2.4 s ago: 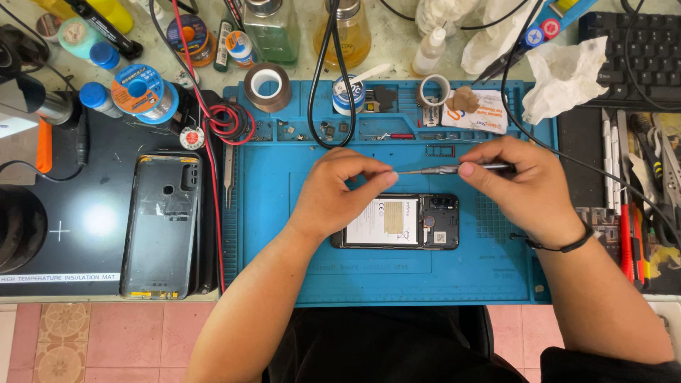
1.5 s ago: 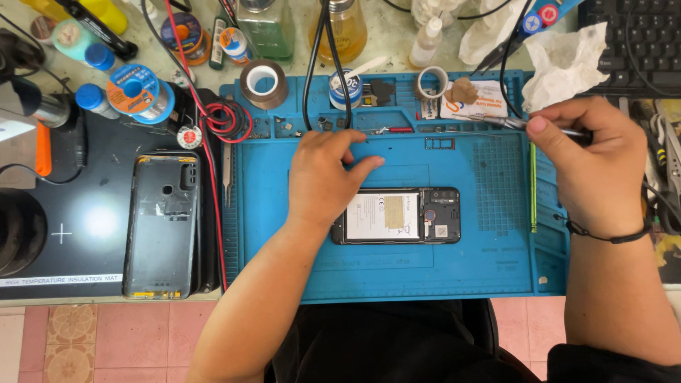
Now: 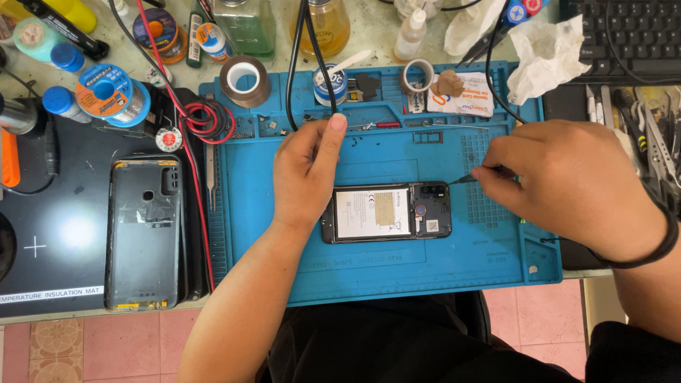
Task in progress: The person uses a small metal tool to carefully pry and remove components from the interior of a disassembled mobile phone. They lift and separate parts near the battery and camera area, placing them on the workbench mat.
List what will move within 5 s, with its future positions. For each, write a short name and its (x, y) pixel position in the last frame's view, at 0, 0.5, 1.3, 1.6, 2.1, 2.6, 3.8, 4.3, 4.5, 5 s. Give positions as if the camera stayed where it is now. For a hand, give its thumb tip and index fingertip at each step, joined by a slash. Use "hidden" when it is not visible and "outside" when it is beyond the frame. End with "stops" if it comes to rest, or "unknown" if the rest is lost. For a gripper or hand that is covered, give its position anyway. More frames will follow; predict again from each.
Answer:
small metal precision screwdriver: (481, 174) (464, 180) (470, 178) (471, 178) (475, 172) (470, 137) (510, 116) (484, 201) (483, 217) (474, 222)
left hand: (342, 122)/(339, 139) (343, 123)/(340, 140) (350, 126)/(342, 143) (352, 128)/(344, 142) (352, 126)/(342, 140) (389, 168)/(380, 143) (346, 130)/(339, 131) (347, 124)/(333, 148) stops
right hand: (482, 174)/(501, 168) (480, 179)/(515, 175) (486, 172)/(496, 159) (480, 183)/(474, 161) (493, 185)/(494, 166) (483, 143)/(484, 126) (523, 118)/(532, 104) (501, 211)/(505, 200) (505, 230)/(504, 215) (486, 235)/(500, 221)

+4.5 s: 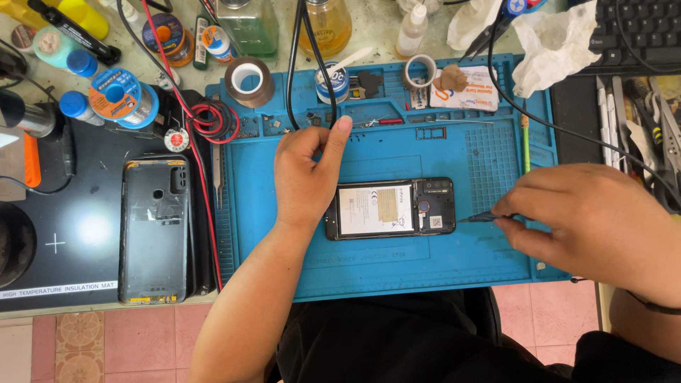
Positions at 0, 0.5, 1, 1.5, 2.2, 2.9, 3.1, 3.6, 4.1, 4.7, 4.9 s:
small metal precision screwdriver: (486, 217) (478, 222) (466, 224) (474, 223) (510, 171) (455, 146) (460, 142) (485, 206) (483, 226) (460, 230) (475, 226)
left hand: (350, 126)/(337, 148) (351, 128)/(338, 150) (354, 130)/(339, 152) (354, 131)/(339, 153) (363, 142)/(350, 152) (362, 152)/(359, 147) (353, 144)/(352, 137) (359, 144)/(350, 139) (363, 146)/(354, 142) stops
right hand: (509, 230)/(508, 214) (490, 235)/(504, 221) (493, 252)/(501, 228) (487, 239)/(483, 206) (526, 177)/(528, 157) (469, 143)/(471, 143) (476, 140)/(478, 139) (498, 214)/(505, 202) (496, 237)/(505, 225) (498, 247)/(495, 239) (495, 244)/(528, 234)

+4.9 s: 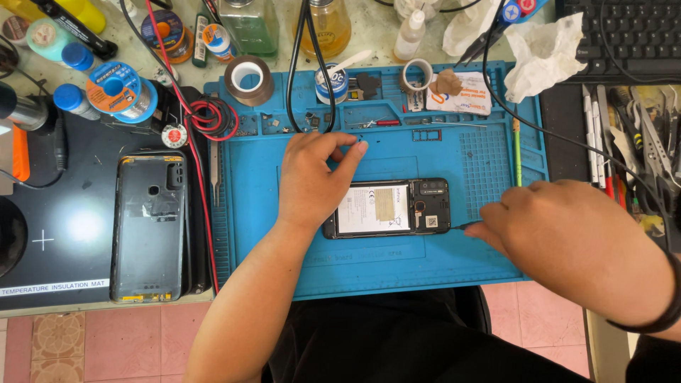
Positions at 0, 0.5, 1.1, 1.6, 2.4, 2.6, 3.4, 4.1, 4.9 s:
small metal precision screwdriver: (468, 226) (469, 226) (469, 229) (470, 229) (440, 148) (440, 150) (440, 149) (473, 205) (462, 227)
left hand: (363, 148)/(353, 146) (365, 150)/(355, 148) (365, 150)/(355, 146) (365, 150)/(354, 146) (384, 170)/(375, 146) (384, 169)/(378, 147) (367, 148)/(362, 136) (357, 127)/(349, 138) (329, 117)/(351, 137)
right hand: (487, 242)/(519, 232) (495, 241)/(496, 213) (503, 247)/(473, 219) (504, 249)/(482, 224) (459, 142)/(454, 142) (457, 146)/(452, 146) (453, 150)/(451, 144) (489, 217)/(493, 206) (475, 240)/(490, 227)

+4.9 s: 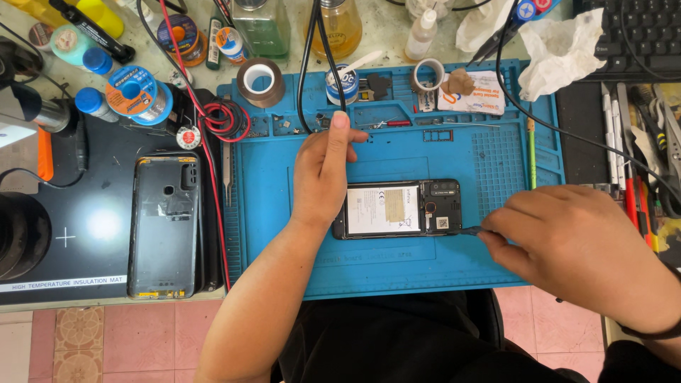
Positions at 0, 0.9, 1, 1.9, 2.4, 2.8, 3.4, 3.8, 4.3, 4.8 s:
small metal precision screwdriver: (475, 231) hidden hidden (471, 225) (470, 146) (460, 150) (488, 136) (501, 140) (480, 149) (492, 195)
left hand: (341, 121)/(362, 140) (341, 123)/(362, 142) (339, 123)/(362, 143) (345, 125)/(363, 143) (399, 172)/(391, 147) (393, 163)/(388, 155) (362, 132)/(355, 130) (298, 112)/(325, 160) (292, 119)/(331, 156) (296, 121)/(334, 157)
right hand: (488, 245)/(503, 232) (494, 252)/(440, 221) (489, 250)/(462, 219) (499, 243)/(485, 227) (485, 143)/(487, 138) (475, 150)/(480, 147) (501, 135)/(507, 133) (516, 131)/(529, 140) (489, 142)/(503, 145) (500, 198)/(514, 193)

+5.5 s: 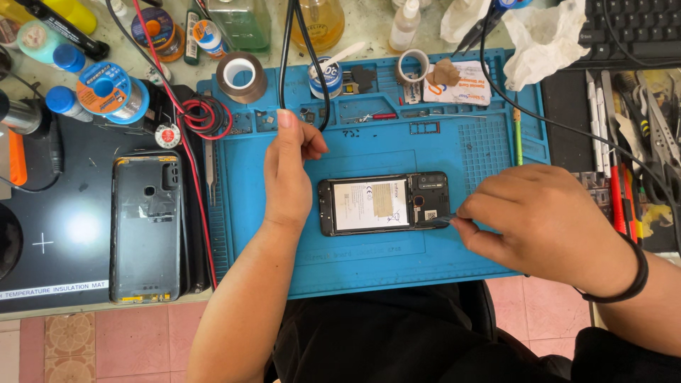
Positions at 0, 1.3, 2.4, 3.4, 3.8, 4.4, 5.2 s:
small metal precision screwdriver: (448, 219) hidden (469, 170) (442, 137) (452, 131) (472, 138) (467, 191)
left hand: (278, 118)/(321, 150) (287, 120)/(324, 151) (291, 109)/(322, 144) (380, 155)/(374, 140) (346, 138)/(341, 133) (345, 129)/(335, 136) (322, 117)/(330, 138)
right hand: (457, 227)/(478, 221) (441, 239)/(435, 204) (493, 179)/(485, 164) (457, 138)/(454, 128) (466, 134)/(466, 126) (483, 134)/(488, 130) (479, 196)/(484, 184)

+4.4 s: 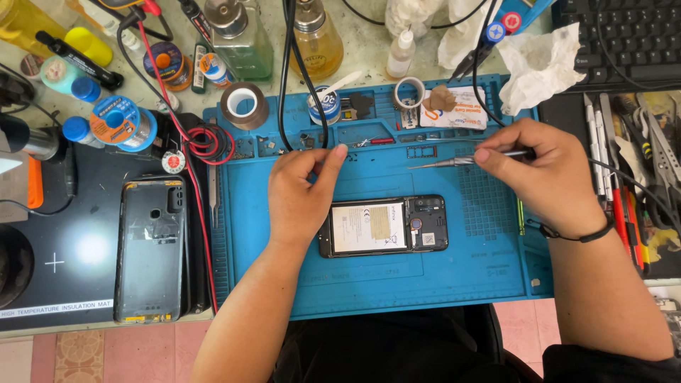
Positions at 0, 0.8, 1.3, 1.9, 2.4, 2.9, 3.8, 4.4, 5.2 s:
small metal precision screwdriver: (469, 161) (445, 218) (449, 223) (469, 220) (462, 229) (453, 261) stops
left hand: (343, 153)/(334, 159) (321, 143)/(330, 161) (325, 144)/(332, 165) (407, 257)/(407, 228) (384, 201)/(367, 185) (358, 167)/(355, 181) (311, 152)/(332, 166) (316, 152)/(334, 170) (323, 152)/(335, 167)
right hand: (480, 157)/(486, 153) (477, 219)/(482, 207) (478, 220)/(487, 213) (494, 221)/(500, 213) (483, 240)/(492, 221) (426, 239)/(407, 230) (416, 260)/(408, 235) (419, 241)/(417, 232) (385, 164)/(385, 164)

